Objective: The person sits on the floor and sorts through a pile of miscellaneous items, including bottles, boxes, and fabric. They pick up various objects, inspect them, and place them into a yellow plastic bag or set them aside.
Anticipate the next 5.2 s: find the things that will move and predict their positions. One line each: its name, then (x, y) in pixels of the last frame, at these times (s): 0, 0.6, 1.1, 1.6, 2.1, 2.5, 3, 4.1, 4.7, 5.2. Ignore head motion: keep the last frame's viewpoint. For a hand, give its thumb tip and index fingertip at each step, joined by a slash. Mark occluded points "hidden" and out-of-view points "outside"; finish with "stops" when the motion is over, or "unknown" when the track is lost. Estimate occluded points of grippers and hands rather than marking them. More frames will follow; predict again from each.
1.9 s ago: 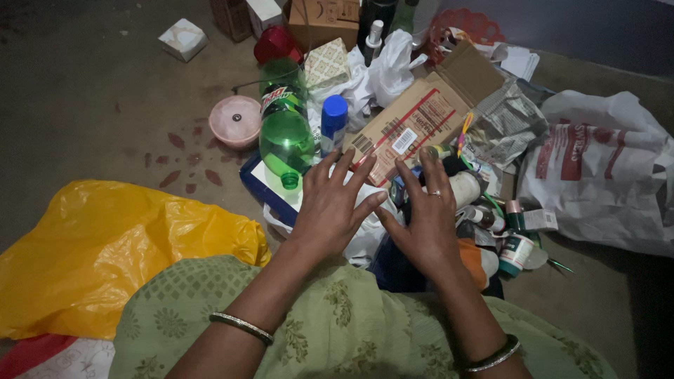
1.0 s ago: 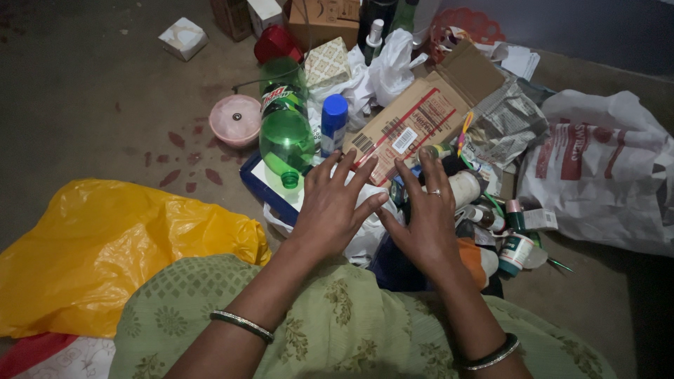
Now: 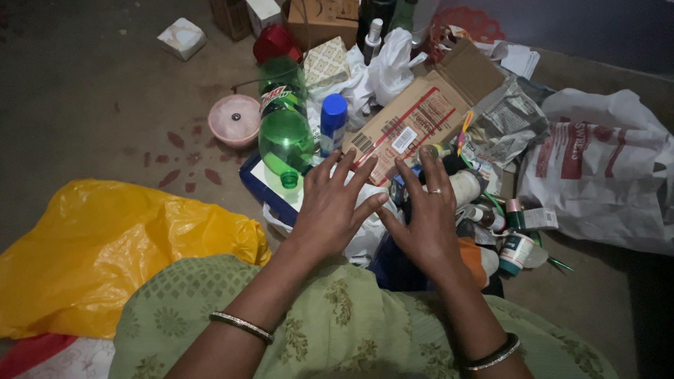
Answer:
small crumpled white plastic bag: (365, 232) (365, 232) (365, 232) (365, 232) (356, 213) (351, 220) (343, 245) (339, 252) stops
small blue carton: (399, 186) (399, 186) (399, 186) (399, 186) (399, 186) (399, 186) (399, 186) (399, 186) (399, 186) (416, 196)
small white jar: (462, 188) (462, 188) (462, 188) (462, 188) (462, 188) (462, 188) (462, 188) (456, 203) (481, 189) (483, 192)
left hand: (384, 198)/(370, 158) (383, 198)/(371, 159) (382, 198)/(370, 158) (376, 209)/(368, 168) (354, 251)/(348, 231) (347, 233)/(333, 218) (333, 257)/(340, 235) (363, 233)/(363, 214) (365, 216)/(365, 199) (372, 216)/(375, 195)
right hand: (380, 207)/(402, 160) (381, 208)/(402, 160) (386, 206)/(407, 159) (409, 201)/(425, 164) (368, 234)/(367, 202) (366, 253)/(362, 223) (356, 255)/(358, 246) (449, 203)/(471, 185) (444, 202)/(450, 183) (413, 207)/(421, 184)

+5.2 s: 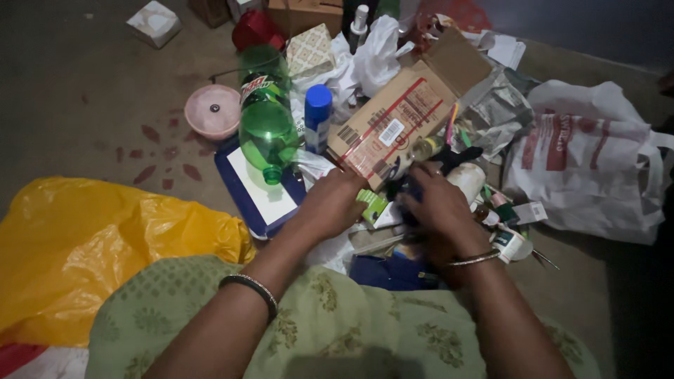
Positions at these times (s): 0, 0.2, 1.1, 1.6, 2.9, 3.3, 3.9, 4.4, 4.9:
green plastic soda bottle: (265, 113) (265, 113) (265, 113) (260, 104) (142, 140) (191, 155) (288, 180) (332, 195) (320, 202)
yellow plastic bag: (105, 253) (105, 253) (105, 253) (105, 253) (105, 253) (105, 253) (105, 253) (94, 254) (115, 211)
small blue carton: (406, 186) (418, 190) (398, 196) (406, 194) (397, 203) (403, 210) stops
left hand: (361, 207)/(365, 185) (361, 206)/(365, 186) (369, 193)/(374, 172) (306, 161)/(299, 133) (69, 139)/(61, 131) (181, 181)/(150, 154) (236, 203)/(235, 193) (258, 221)/(253, 221) (144, 187)/(131, 145)
right hand: (402, 198)/(411, 174) (424, 184)/(426, 166) (408, 205)/(409, 167) (423, 189)/(430, 162) (385, 215)/(385, 198) (205, 222)/(227, 141) (330, 176)/(349, 171) (423, 199)/(439, 194) (457, 219)/(473, 217)

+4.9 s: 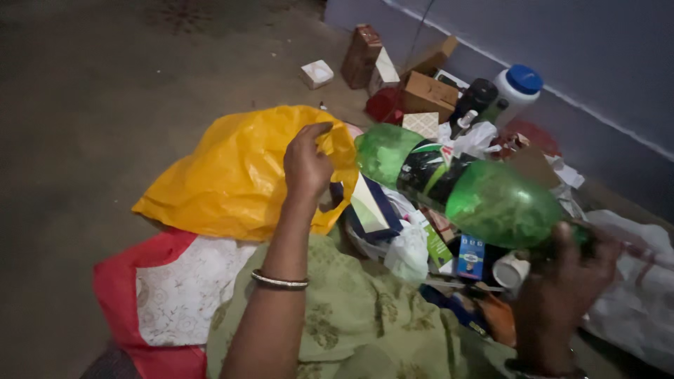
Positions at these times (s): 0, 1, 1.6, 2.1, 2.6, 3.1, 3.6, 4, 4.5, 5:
green plastic soda bottle: (463, 189) (362, 152) (346, 146) (302, 142) (315, 151) (329, 159) (344, 169) stops
yellow plastic bag: (247, 174) (238, 149) (230, 123) (240, 145) (240, 130) (238, 137) (261, 138) (268, 127) (267, 123) (262, 124)
blue and white powder bottle: (428, 164) (428, 164) (428, 164) (428, 164) (428, 164) (428, 164) (428, 164) (428, 164) (424, 161) (447, 179)
small blue carton: (471, 257) (471, 257) (471, 257) (471, 257) (471, 257) (471, 257) (473, 245) (473, 233) (467, 231) (467, 231)
left hand: (319, 154)/(327, 125) (298, 131)/(295, 94) (247, 121)/(249, 93) (325, 140)/(334, 131) (309, 125)/(307, 119) (335, 150)/(334, 129) (418, 186)/(419, 154) (410, 176)/(407, 145) (402, 168)/(394, 147) (403, 165)/(398, 153)
right hand: (558, 225)/(568, 230) (429, 184)/(428, 184) (421, 172)/(428, 175) (349, 153)/(343, 154) (340, 165)/(340, 155) (392, 213)/(384, 207) (468, 252)/(463, 247) (460, 243)/(454, 238) (414, 169)/(430, 141) (474, 184)/(492, 177)

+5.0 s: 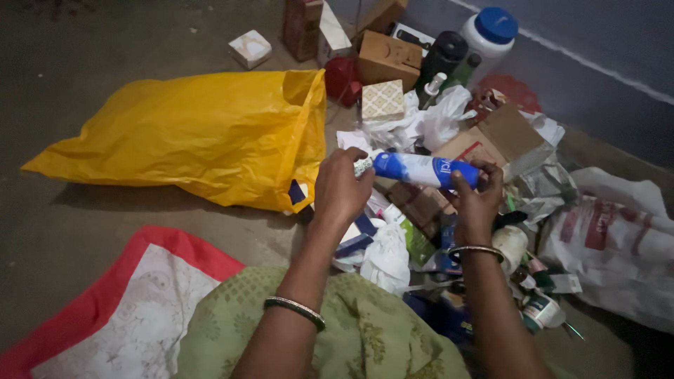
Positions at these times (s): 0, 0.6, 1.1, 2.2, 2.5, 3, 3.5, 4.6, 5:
yellow plastic bag: (195, 137) (210, 140) (199, 135) (212, 137) (217, 143) (203, 131) (215, 140) (194, 168) (188, 170)
blue and white powder bottle: (424, 171) (418, 179) (404, 180) (376, 126) (340, 117) (356, 126) stops
small blue carton: (450, 242) (450, 242) (450, 242) (450, 242) (450, 242) (450, 242) hidden (465, 250) (476, 243)
left hand: (371, 169)/(363, 155) (374, 187)/(365, 165) (393, 220)/(374, 165) (344, 170)/(328, 149) (344, 177)/(320, 157) (313, 148)/(291, 136) (287, 183)/(284, 171) (336, 235)/(320, 215) (339, 233)/(329, 223)
right hand: (455, 175)/(475, 164) (440, 179)/(459, 159) (414, 183)/(429, 152) (371, 125)/(392, 110) (336, 121)/(356, 102) (353, 150)/(369, 125) (438, 227)/(439, 217) (465, 265)/(481, 239) (474, 260)/(485, 242)

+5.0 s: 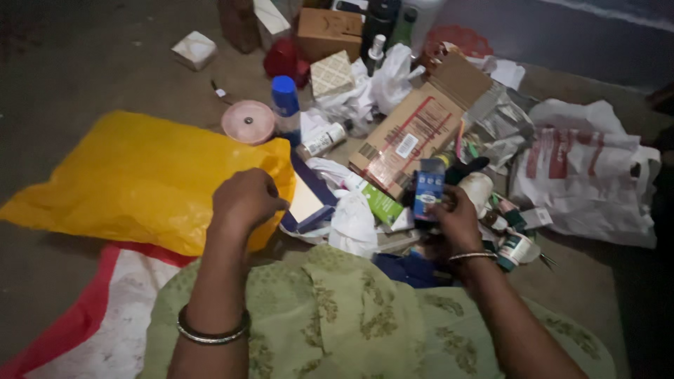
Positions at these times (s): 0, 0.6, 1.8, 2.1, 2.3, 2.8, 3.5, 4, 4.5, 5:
yellow plastic bag: (147, 181) (156, 187) (169, 198) stops
blue and white powder bottle: (286, 109) (286, 109) (286, 109) (286, 109) (286, 109) (286, 109) (282, 96) (298, 110) (268, 110) (247, 121)
maroon patterned cloth: hidden hidden hidden outside (572, 223) (315, 144) (377, 192) (380, 186) (320, 157) (294, 122)
small blue carton: (428, 194) (418, 198) (412, 204) stops
left hand: (283, 209)/(274, 201) (298, 178)/(293, 168) (495, 240)/(503, 216) (503, 242)/(513, 208) (523, 259)/(528, 192) (287, 131)/(281, 122) (297, 118)/(268, 70) (313, 114)/(285, 70) (239, 67)/(234, 73) (166, 48)/(219, 56)
right hand: (431, 210)/(440, 192) (431, 206)/(440, 187) (607, 238)/(613, 237) outside (548, 260)/(574, 225) (405, 201)/(402, 176) (390, 206)/(394, 170) (390, 198)/(399, 163) (337, 203)/(310, 173) (313, 154)/(306, 113)

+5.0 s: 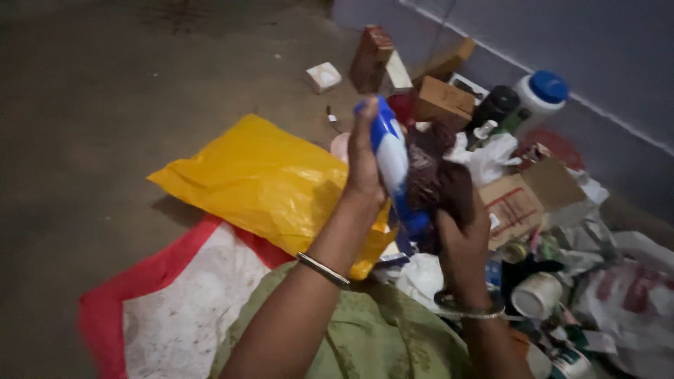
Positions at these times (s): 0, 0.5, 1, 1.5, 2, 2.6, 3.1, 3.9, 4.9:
yellow plastic bag: (263, 187) (263, 187) (263, 187) (263, 187) (263, 187) (263, 187) (263, 187) (269, 179) (254, 172)
blue and white powder bottle: (394, 163) (356, 136) (372, 162) (279, 117) (291, 82) (293, 69) (297, 95) stops
maroon patterned cloth: (437, 179) (414, 164) (394, 106) (241, 73) (178, 119) (247, 101) (379, 138) (466, 338) (446, 322)
small crumpled white plastic bag: (421, 279) (421, 279) (421, 279) (421, 279) (421, 279) (421, 279) (421, 279) (421, 279) (435, 263)
left hand: (370, 95)/(396, 109) (363, 103)/(350, 119) (382, 115)/(383, 108) (277, 73)/(245, 83) (193, 99)/(191, 101) (225, 87)/(210, 85) (380, 118)/(386, 111) (387, 228)/(389, 204) (366, 164)/(369, 151)
right hand: (444, 210)/(450, 175) (396, 210)/(400, 184) (394, 147)/(393, 131) (307, 143)/(306, 81) (279, 87)/(296, 55) (306, 80)/(309, 77) (405, 158)/(394, 116) (466, 353)/(464, 330) (477, 273)/(487, 259)

